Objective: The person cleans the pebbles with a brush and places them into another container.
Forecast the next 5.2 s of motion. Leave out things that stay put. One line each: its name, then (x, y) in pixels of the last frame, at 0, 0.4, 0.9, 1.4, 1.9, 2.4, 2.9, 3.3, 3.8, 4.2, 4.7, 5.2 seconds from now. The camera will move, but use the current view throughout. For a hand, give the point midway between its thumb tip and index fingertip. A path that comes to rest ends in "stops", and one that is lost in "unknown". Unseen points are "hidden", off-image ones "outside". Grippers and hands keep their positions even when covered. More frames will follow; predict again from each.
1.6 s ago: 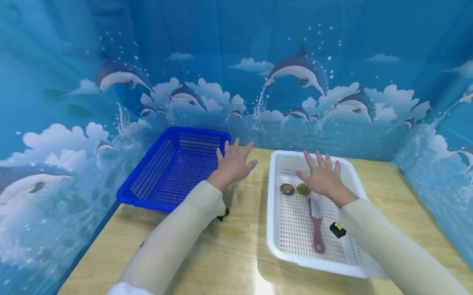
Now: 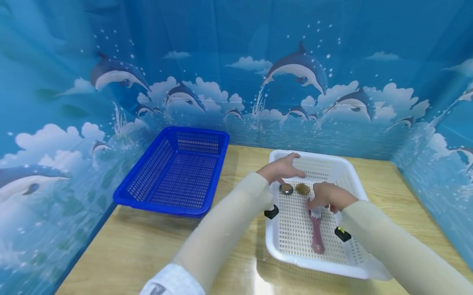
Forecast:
pink scrub brush: (316, 225) (316, 225) (317, 225) (325, 222) (324, 221) (325, 219) (326, 216) (329, 204) (330, 195) (333, 181) (329, 172) (319, 176)
dark gray pebble with mud patch: (286, 189) (286, 189) (289, 190) hidden hidden hidden hidden hidden (309, 174) (309, 171) (304, 170) (302, 174)
left hand: (303, 164) (300, 169) (302, 185) unknown
right hand: (312, 204) (314, 210) (319, 224) (322, 223) (324, 222) (324, 221) (325, 219) (325, 207) (330, 195) (331, 177) (326, 167) (313, 173)

